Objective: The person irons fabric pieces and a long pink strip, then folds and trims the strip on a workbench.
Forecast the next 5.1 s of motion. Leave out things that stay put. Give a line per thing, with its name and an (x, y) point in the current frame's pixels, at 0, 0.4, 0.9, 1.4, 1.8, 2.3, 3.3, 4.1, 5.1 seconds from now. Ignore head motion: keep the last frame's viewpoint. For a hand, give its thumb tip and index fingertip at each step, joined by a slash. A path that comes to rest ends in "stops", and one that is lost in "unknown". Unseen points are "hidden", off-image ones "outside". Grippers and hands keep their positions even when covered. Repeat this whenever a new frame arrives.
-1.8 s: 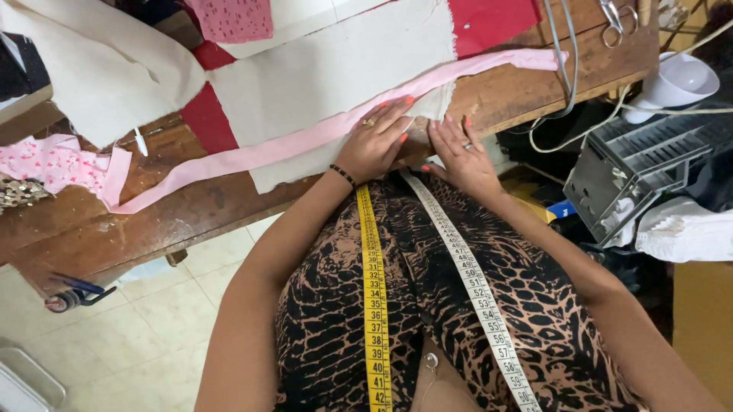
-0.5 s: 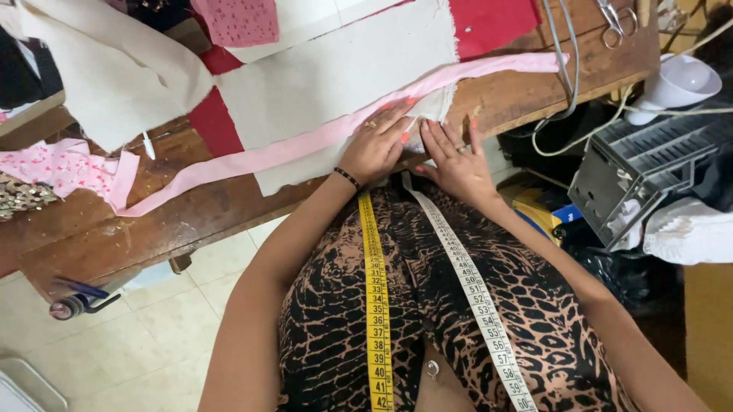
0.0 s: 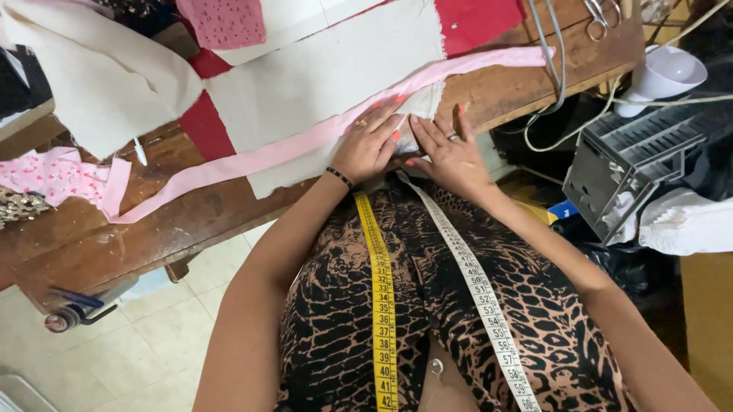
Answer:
long pink fabric strip: (315, 136) (315, 136) (315, 136) (315, 136) (304, 138) (286, 147) (283, 155) stops
cream pressing cloth: (112, 78) (112, 78) (112, 78) (112, 78) (112, 78) (112, 78) (112, 78) (141, 82) (348, 87)
left hand: (396, 135)/(404, 110) (396, 136)/(404, 113) (399, 132)/(404, 109) (420, 165)/(434, 144) (274, 145)/(258, 136) (205, 187)/(179, 190) (190, 81)/(188, 50) outside (229, 154)/(244, 157)
right hand: (409, 163)/(411, 118) (413, 173)/(411, 130) (430, 162)/(430, 119) (467, 114)/(477, 114) (430, 82)/(430, 61) (471, 74)/(463, 59) (492, 191)/(481, 185) (387, 141)/(383, 103) (464, 58)/(459, 45)

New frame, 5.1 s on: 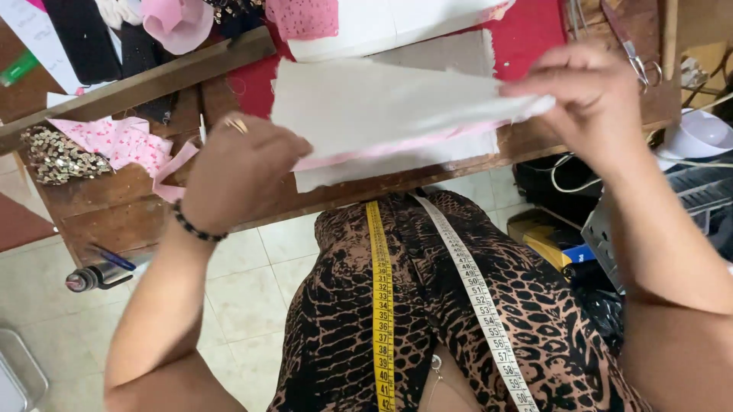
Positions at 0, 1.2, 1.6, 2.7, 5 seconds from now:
long pink fabric strip: (332, 159) (286, 167) (286, 167) (290, 165) (283, 165)
cream pressing cloth: (395, 109) (370, 127) (374, 125) stops
left hand: (299, 145)/(310, 151) (453, 180)/(467, 139) (453, 179)/(467, 139) (488, 178)/(504, 131) (464, 190)/(457, 174)
right hand: (513, 98)/(511, 87) (543, 98)/(561, 110) (538, 105)/(547, 100) (537, 112)/(534, 90) unknown

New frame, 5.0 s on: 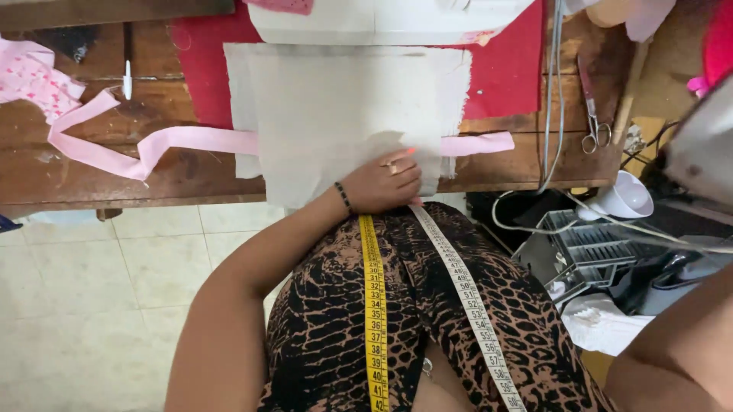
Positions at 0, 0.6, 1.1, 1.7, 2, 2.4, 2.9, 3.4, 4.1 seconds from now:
cream pressing cloth: (349, 120) (349, 120) (352, 108) (366, 111) (360, 110) (357, 111) (362, 111) (347, 121) (351, 124)
white clothes iron: hidden (393, 142) (367, 145) (361, 146) (326, 144) (305, 136) (311, 135) (431, 149) (442, 158)
left hand: (422, 201)/(419, 183) (275, 171)/(267, 155) (277, 171)/(259, 166) (276, 189)/(257, 188) (274, 191)/(256, 189) (278, 191)/(257, 189) stops

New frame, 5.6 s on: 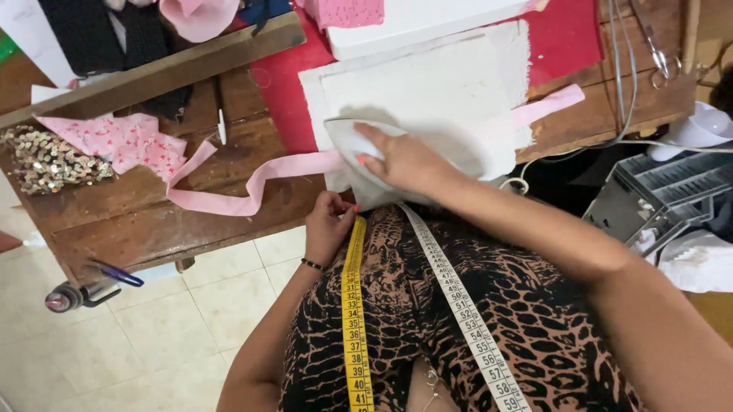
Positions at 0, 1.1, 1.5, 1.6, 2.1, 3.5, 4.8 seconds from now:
long pink fabric strip: (312, 162) (321, 164) (320, 166) (319, 166) (299, 169) (359, 160) (318, 168)
cream pressing cloth: (421, 114) (407, 118) (407, 118) (407, 118) (407, 118) (474, 121) (355, 50)
white clothes iron: (384, 158) (505, 135) (463, 145) (441, 150) (410, 151) (647, 140) (669, 146)
left hand: (357, 207)/(340, 207) (323, 168)/(311, 162) (305, 166)/(297, 164) (298, 169)/(291, 167) (326, 177)/(317, 162) (432, 160)/(421, 150) (392, 160)/(380, 165)
right hand: (365, 157)/(360, 125) (497, 122)/(511, 101) (449, 135)/(462, 111) (428, 147)/(439, 124) (394, 157)/(404, 130) (643, 169)/(679, 154) (659, 173)/(717, 147)

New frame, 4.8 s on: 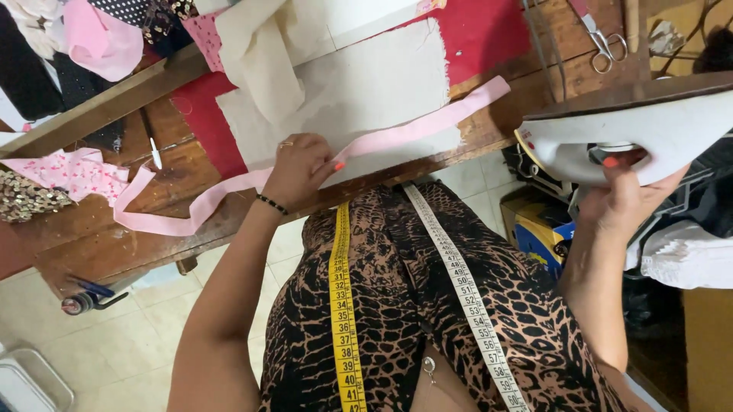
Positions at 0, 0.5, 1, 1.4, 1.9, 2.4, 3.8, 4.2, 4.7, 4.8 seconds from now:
long pink fabric strip: (258, 177) (279, 176) (247, 175) (205, 190) (205, 190) (205, 190) (221, 184) (222, 189) stops
cream pressing cloth: (266, 55) (266, 55) (266, 55) (272, 73) (338, 122) (349, 129) (352, 122) (353, 120) (348, 123) (354, 126)
white clothes iron: (619, 132) (598, 121) (546, 129) (512, 143) (489, 149) (421, 145) (372, 149) (371, 150) (371, 149) (392, 147)
left hand: (337, 162)/(327, 168) (277, 176)/(264, 176) (256, 160)/(234, 152) (308, 122)/(310, 98) (359, 191)/(357, 190) (298, 169)/(276, 144) (261, 201)/(255, 192) (307, 194)/(290, 190) (303, 206)/(290, 204) (305, 211)/(291, 212)
right hand: (609, 162)/(670, 131) (582, 155)/(634, 121) (542, 155)/(587, 137) (518, 159)/(554, 142) (494, 173)/(522, 149) (402, 155)/(390, 140) (346, 163)/(340, 145) (355, 159)/(357, 130) (352, 160)/(343, 123) (368, 158)/(360, 118)

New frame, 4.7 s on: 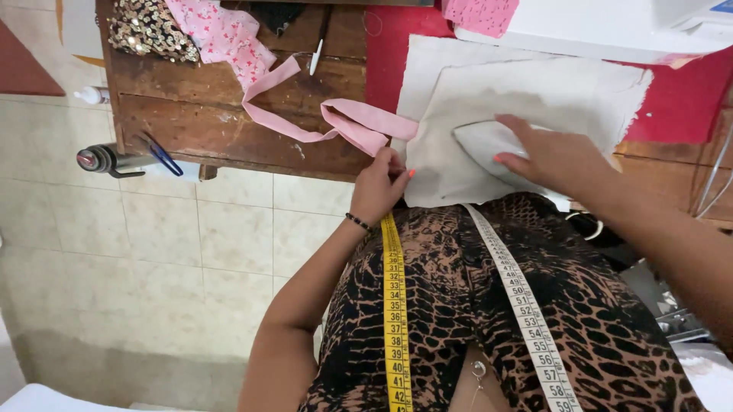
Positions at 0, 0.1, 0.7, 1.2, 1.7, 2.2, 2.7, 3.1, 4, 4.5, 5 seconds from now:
cream pressing cloth: (510, 120) (515, 125) (510, 124) (520, 120) (506, 113) (505, 116) (502, 122) (504, 124) (484, 120) (475, 122) (441, 138)
white clothes iron: (521, 154) (544, 162) (505, 152) (552, 165) (483, 139) (480, 141) (474, 150) (547, 173) (540, 163) (718, 220) outside
left hand: (411, 174)/(398, 166) (410, 179)/(396, 173) (409, 172)/(395, 169) (424, 148)/(438, 130) (415, 155)/(397, 141) (405, 187)/(389, 176) (404, 186)/(387, 178) (411, 187)/(391, 179) (402, 177)/(384, 171) (405, 173)/(386, 168) (384, 171)/(367, 171)
right hand: (500, 156)/(502, 118) (517, 161)/(522, 121) (479, 156)/(477, 115) (519, 173)/(517, 130) (452, 143)/(447, 103) (448, 147)/(442, 106) (443, 157)/(448, 123) (515, 172)/(516, 151) (506, 158)/(511, 136) (708, 246)/outside outside

